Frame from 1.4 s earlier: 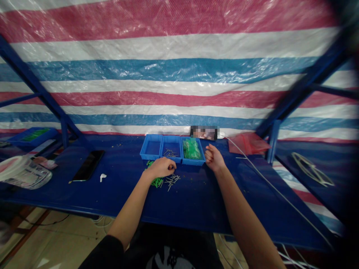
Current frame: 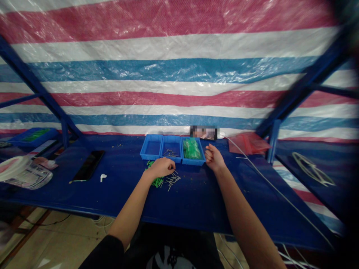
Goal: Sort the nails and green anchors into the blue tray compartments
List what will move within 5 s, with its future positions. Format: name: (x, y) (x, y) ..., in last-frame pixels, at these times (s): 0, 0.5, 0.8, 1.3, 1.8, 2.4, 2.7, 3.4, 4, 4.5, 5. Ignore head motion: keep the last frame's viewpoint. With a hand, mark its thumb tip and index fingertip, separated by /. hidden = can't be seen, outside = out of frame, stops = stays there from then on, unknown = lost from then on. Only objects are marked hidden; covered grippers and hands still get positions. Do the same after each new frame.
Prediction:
silver nail: hidden (181, 171) (181, 161) (175, 149) (173, 151) hidden hidden hidden hidden hidden hidden
left hand: (172, 170)/(174, 171) (178, 170)/(177, 172) (179, 163)/(178, 164) (174, 151)/(172, 152) (170, 153)/(171, 153) (178, 174)/(177, 172) (176, 176)/(176, 176) (176, 177)/(176, 177) (180, 178)/(180, 176) (180, 180)/(176, 178) (179, 180)/(177, 179)

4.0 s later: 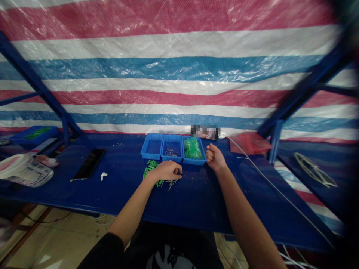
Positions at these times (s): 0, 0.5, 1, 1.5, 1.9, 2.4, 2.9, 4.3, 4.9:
silver nail: hidden hidden hidden hidden hidden hidden hidden (185, 168) (177, 149)
left hand: (181, 178)/(181, 176) (181, 180)/(177, 178) (180, 179)/(178, 178) (177, 176)/(181, 176) (176, 176)/(177, 177) (173, 175)/(176, 175) (174, 176)/(175, 175) (183, 167)/(182, 168) (174, 150)/(174, 151)

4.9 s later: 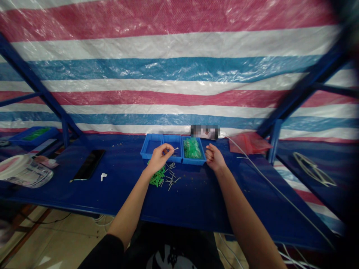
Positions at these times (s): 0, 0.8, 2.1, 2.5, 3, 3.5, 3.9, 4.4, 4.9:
silver nail: (177, 179) (177, 179) hidden hidden (182, 178) (176, 152) (172, 146) hidden hidden
left hand: (173, 150)/(173, 151) (181, 167)/(184, 166) (183, 183)/(182, 181) (182, 182)/(180, 181) (185, 176)/(183, 176) (172, 146)/(171, 150) (167, 143)/(166, 147) (171, 149)/(170, 150) (183, 171)/(183, 170)

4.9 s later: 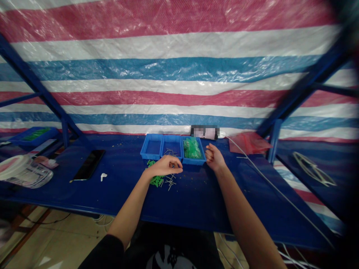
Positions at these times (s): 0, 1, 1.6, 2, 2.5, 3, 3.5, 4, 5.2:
silver nail: hidden hidden (180, 176) (180, 164) (173, 151) hidden hidden hidden hidden
left hand: (183, 171)/(183, 170) (177, 184)/(178, 184) (180, 179)/(183, 176) (181, 161)/(180, 158) (173, 148)/(171, 147) (170, 152)/(171, 151) (178, 163)/(179, 160) (174, 167)/(178, 166) (176, 169)/(180, 168)

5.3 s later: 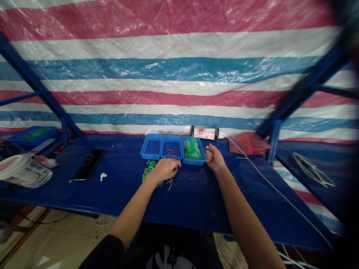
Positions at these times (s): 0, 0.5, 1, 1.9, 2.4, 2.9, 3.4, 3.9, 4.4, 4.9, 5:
silver nail: hidden hidden hidden (184, 172) (185, 174) (185, 175) (185, 177) (181, 154) (173, 155) hidden hidden
left hand: (176, 169)/(180, 168) (178, 171)/(183, 170) (182, 170)/(186, 171) (180, 168)/(184, 167) (183, 170)/(182, 168) (183, 168)/(183, 167) (185, 168)/(184, 169) (178, 155)/(179, 154) (175, 156)/(175, 153) (160, 181)/(166, 182) (161, 182)/(166, 183)

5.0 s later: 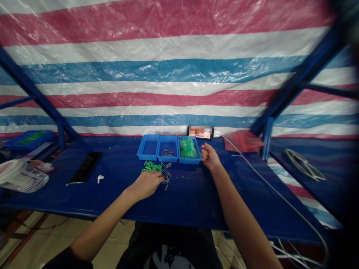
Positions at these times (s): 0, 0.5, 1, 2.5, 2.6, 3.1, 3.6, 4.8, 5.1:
silver nail: (167, 188) (167, 188) (167, 188) (167, 188) (167, 188) (167, 188) (170, 193) (179, 179) (181, 172)
left hand: (158, 182)/(163, 183) (167, 180)/(166, 181) (172, 174)/(170, 175) (181, 188)/(181, 182) (179, 191)/(178, 185) (181, 198)/(178, 192) (177, 196)/(179, 190) (180, 181)/(179, 179) (182, 173)/(182, 173)

